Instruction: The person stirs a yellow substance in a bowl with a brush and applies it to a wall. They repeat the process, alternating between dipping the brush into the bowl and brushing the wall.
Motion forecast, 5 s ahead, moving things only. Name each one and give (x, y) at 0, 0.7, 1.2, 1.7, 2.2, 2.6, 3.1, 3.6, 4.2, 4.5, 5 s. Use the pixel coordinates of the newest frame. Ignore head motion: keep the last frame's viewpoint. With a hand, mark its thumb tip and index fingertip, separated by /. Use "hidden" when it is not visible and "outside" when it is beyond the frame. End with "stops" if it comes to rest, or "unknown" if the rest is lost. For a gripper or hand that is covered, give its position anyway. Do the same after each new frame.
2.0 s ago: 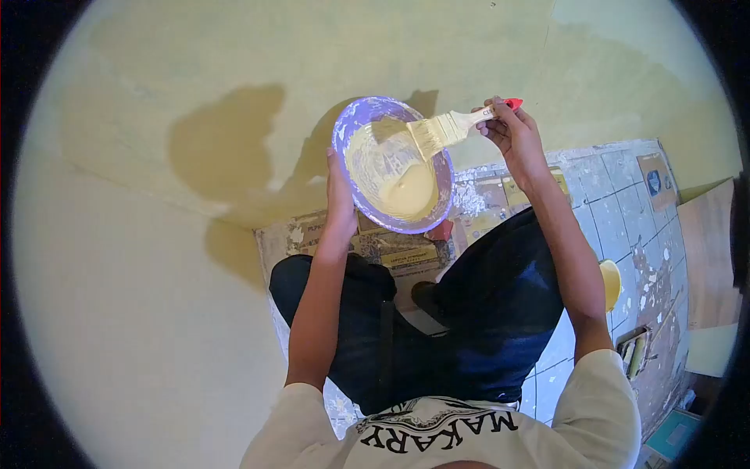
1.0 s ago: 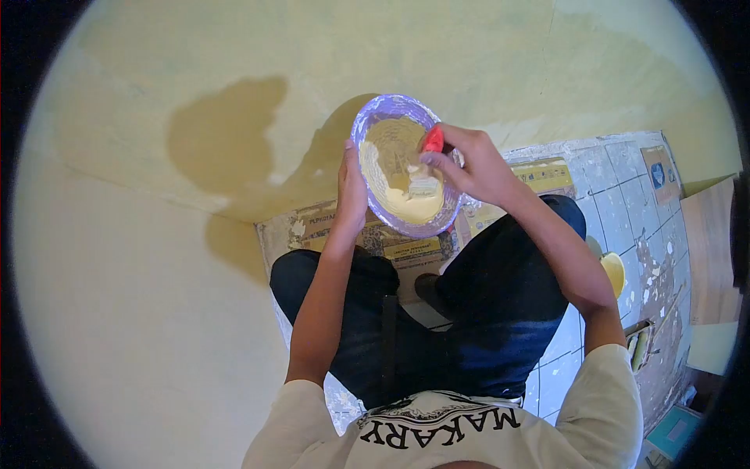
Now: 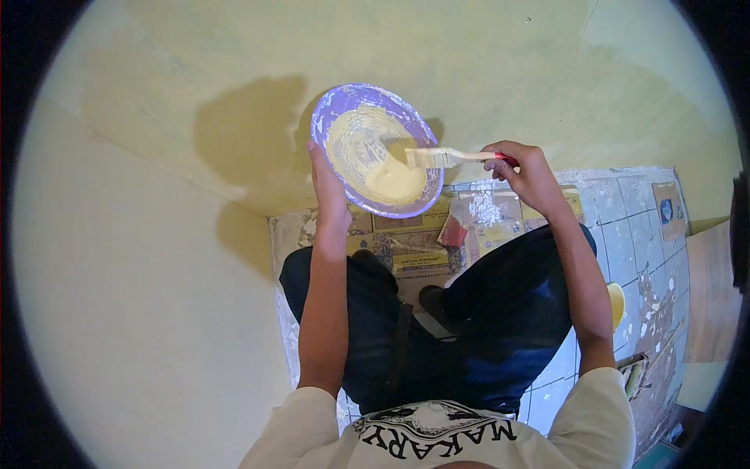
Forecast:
purple plastic bowl: (377, 150) (375, 152) (374, 154) (372, 155) (371, 157) (374, 155) (376, 159) (374, 173) (358, 164) stops
paintbrush with red-tipped handle: (459, 157) (454, 158) (447, 161) (442, 163) (439, 160) (450, 149) (445, 127) outside outside (527, 65) outside
right hand: (492, 164)/(487, 155) (485, 162)/(483, 157) (480, 162)/(478, 157) (475, 163)/(474, 158) (474, 164)/(472, 157) (479, 165)/(474, 164) (466, 160)/(453, 151) (595, 6)/outside outside (539, 76)/(531, 61) (555, 3)/outside

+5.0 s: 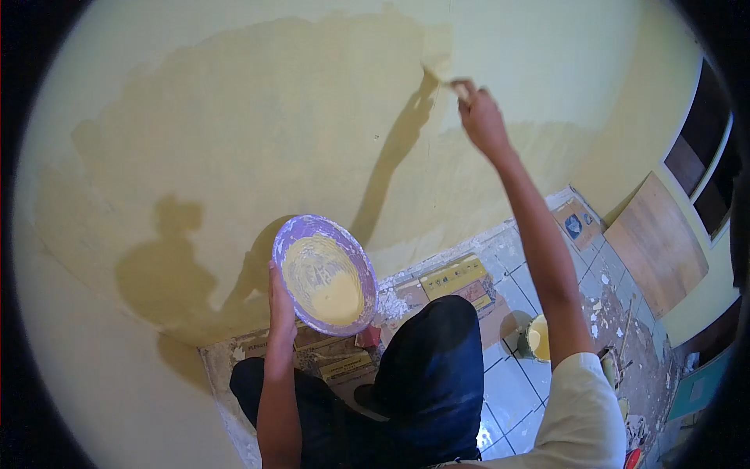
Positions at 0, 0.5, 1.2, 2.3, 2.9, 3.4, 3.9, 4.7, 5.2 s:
paintbrush with red-tipped handle: (448, 81) (468, 73) (460, 142) (476, 104) (460, 169) (490, 46) (473, 129) (483, 113) (477, 103)
right hand: (463, 101)/(457, 83) (479, 84)/(472, 71) (472, 147)/(463, 141) (490, 107)/(481, 100) (470, 174)/(463, 166) (505, 61)/(501, 48) (484, 136)/(479, 130) (496, 116)/(489, 111) (489, 118)/(482, 107)

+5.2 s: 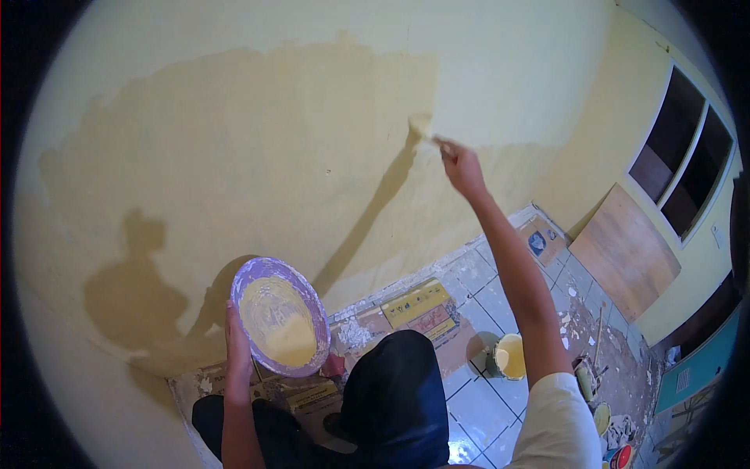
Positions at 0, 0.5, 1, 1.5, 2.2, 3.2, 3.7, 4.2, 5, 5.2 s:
purple plastic bowl: (280, 317) (280, 316) (279, 317) (281, 317) (279, 318) (281, 317) (281, 317) (283, 316) (318, 316) (335, 310)
paintbrush with red-tipped handle: (431, 137) (464, 87) (443, 129) (386, 198) (370, 206) (387, 248) (499, 380) (508, 293) (358, 292) (383, 286)
right hand: (443, 152)/(436, 141) (480, 97)/(475, 87) (456, 138)/(450, 131) (397, 207)/(392, 200) (383, 209)/(379, 202) (395, 253)/(394, 245) (511, 371)/(506, 368) (507, 304)/(501, 297) (368, 280)/(368, 279) (395, 278)/(394, 277)

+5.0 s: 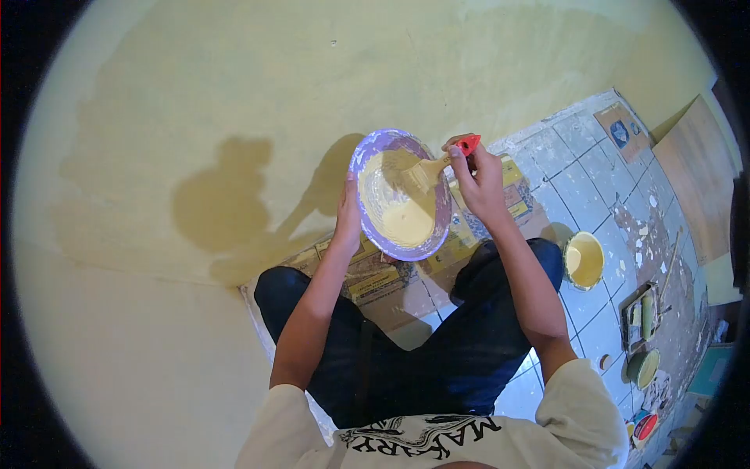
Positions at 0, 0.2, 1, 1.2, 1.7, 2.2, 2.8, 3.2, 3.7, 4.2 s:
purple plastic bowl: (400, 195) (418, 188) (454, 183) (450, 182) (427, 180) (428, 179) (406, 159) (394, 157) (397, 159) (409, 159)
paintbrush with red-tipped handle: (439, 163) (467, 156) (474, 153) (458, 148) (443, 179) (444, 182) (464, 162) (459, 169) (444, 161) (448, 151)
left hand: (348, 176)/(358, 174) (369, 167)/(388, 165) (410, 154)/(422, 158) (408, 155)/(419, 158) (382, 154)/(395, 156) (383, 153)/(400, 154) (352, 146)/(368, 143) (340, 146)/(354, 144) (345, 142)/(362, 142) (355, 141)/(371, 141)
right hand: (450, 150)/(450, 149) (479, 147)/(478, 146) (477, 142)/(482, 145) (457, 140)/(464, 138) (444, 173)/(448, 170) (444, 178)/(447, 175) (487, 155)/(481, 156) (481, 175)/(476, 167) (459, 174)/(459, 179) (466, 163)/(459, 155)

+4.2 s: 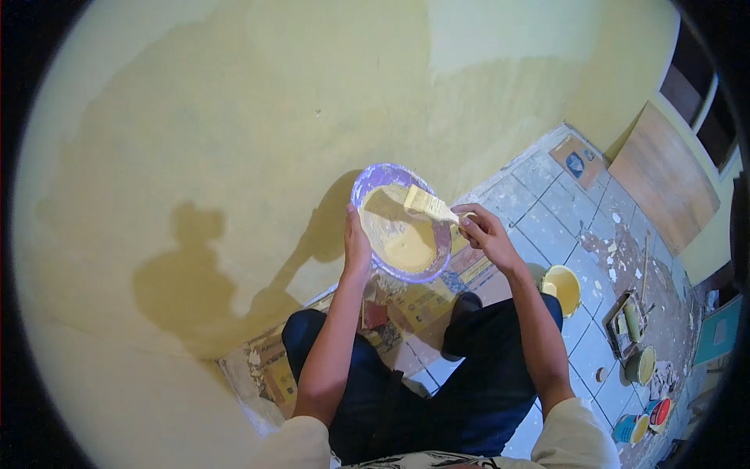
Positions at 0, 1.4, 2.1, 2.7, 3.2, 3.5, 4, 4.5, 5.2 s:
paintbrush with red-tipped handle: (444, 212) outside (472, 21) (469, 91) (478, 13) (493, 73) (457, 5) outside outside
left hand: (349, 207)/(360, 206) (354, 206)/(361, 206) (359, 204)/(372, 205) stops
right hand: (463, 221)/(454, 214) outside (483, 31)/(481, 21) (481, 93)/(477, 85) (488, 28)/(489, 18) (503, 86)/(500, 76) (479, 18)/(469, 6) (478, 10)/outside (487, 1)/outside

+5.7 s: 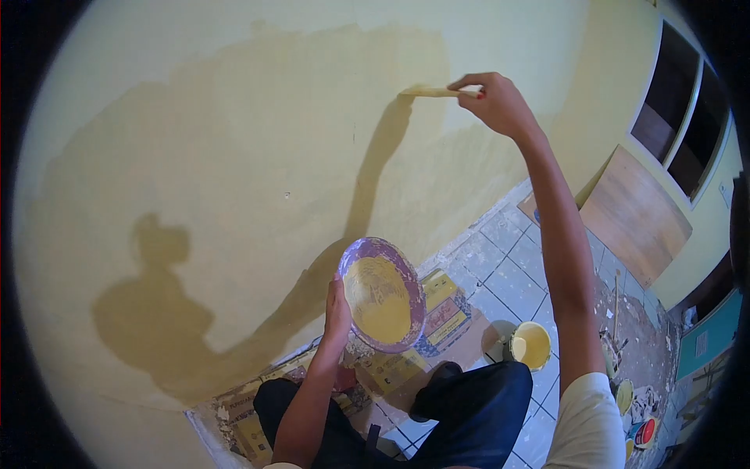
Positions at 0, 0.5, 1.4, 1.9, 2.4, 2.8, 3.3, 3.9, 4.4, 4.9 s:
paintbrush with red-tipped handle: (442, 93) (427, 191) (452, 132) (450, 127) (448, 99) (460, 72) (446, 168) (448, 131) (453, 31) (442, 85)
right hand: (464, 95)/(456, 85) (437, 189)/(435, 181) (461, 140)/(459, 130) (462, 137)/(462, 126) (459, 111)/(459, 101) (474, 81)/(473, 70) (454, 174)/(453, 165) (458, 141)/(461, 133) (465, 45)/(469, 37) (453, 93)/(454, 84)

